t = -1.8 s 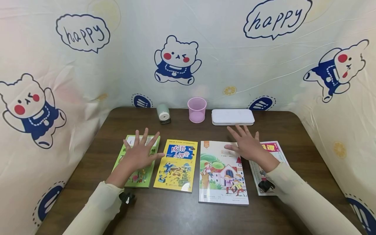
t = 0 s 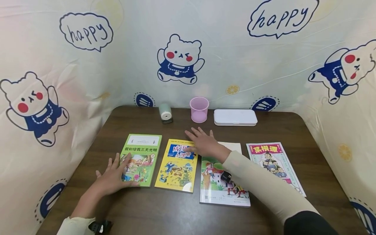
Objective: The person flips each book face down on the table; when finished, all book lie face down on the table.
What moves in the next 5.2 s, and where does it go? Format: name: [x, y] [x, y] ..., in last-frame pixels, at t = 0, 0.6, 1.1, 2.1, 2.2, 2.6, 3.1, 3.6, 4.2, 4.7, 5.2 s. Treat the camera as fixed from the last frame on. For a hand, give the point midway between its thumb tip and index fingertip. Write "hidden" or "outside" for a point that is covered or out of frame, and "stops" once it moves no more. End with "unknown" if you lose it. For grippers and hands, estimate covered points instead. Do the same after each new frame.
green book: [137, 159] [137, 159] [137, 159] [138, 158] [138, 157] [137, 155] [138, 153] [139, 152] [145, 152] [148, 150] [139, 150]
left hand: [128, 167] [119, 171] [118, 172] [118, 169] [117, 168] [117, 164] [118, 160] [122, 162] [129, 163] [132, 161] [130, 164]

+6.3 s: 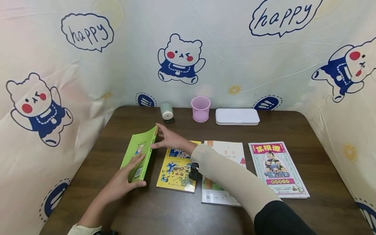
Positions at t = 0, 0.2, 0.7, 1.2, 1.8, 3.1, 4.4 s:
left hand: [141, 169] [143, 171] [146, 172] stops
right hand: [148, 133] [150, 136] [154, 140] [155, 142] [156, 143] [159, 145] [179, 149]

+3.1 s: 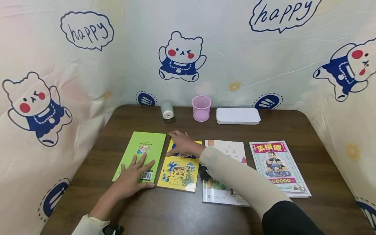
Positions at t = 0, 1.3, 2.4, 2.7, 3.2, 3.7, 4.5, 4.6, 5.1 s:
right hand: [161, 143] [181, 147] [190, 148] stops

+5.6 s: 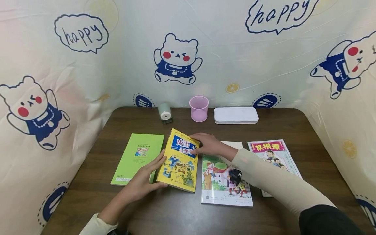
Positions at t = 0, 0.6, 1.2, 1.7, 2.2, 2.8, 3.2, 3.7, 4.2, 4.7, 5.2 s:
yellow book: [180, 159] [177, 159] [171, 158] [165, 156] [172, 155] [175, 158] [176, 160] [178, 161] stops
left hand: [162, 171] [162, 170] [162, 170] [163, 170] [169, 168] [174, 171] [173, 176] stops
right hand: [184, 145] [172, 138] [167, 132] [168, 131] [172, 132] [178, 134] [181, 136] [184, 139] [187, 142] stops

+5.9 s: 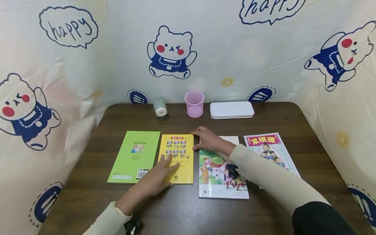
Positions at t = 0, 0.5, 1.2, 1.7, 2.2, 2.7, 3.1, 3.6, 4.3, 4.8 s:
right hand: [186, 141] [194, 141] [206, 141] [216, 141] [225, 140] stops

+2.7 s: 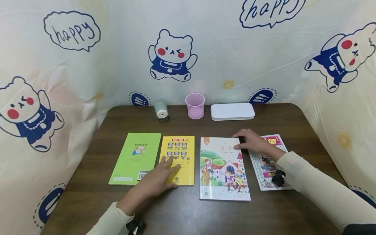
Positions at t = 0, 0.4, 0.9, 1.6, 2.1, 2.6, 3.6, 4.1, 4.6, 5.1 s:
left hand: [174, 176] [179, 171] [200, 177] unknown
right hand: [227, 142] [228, 142] [227, 143] [227, 143] [227, 143] [227, 143] [227, 143] [228, 142] [227, 141] [219, 138]

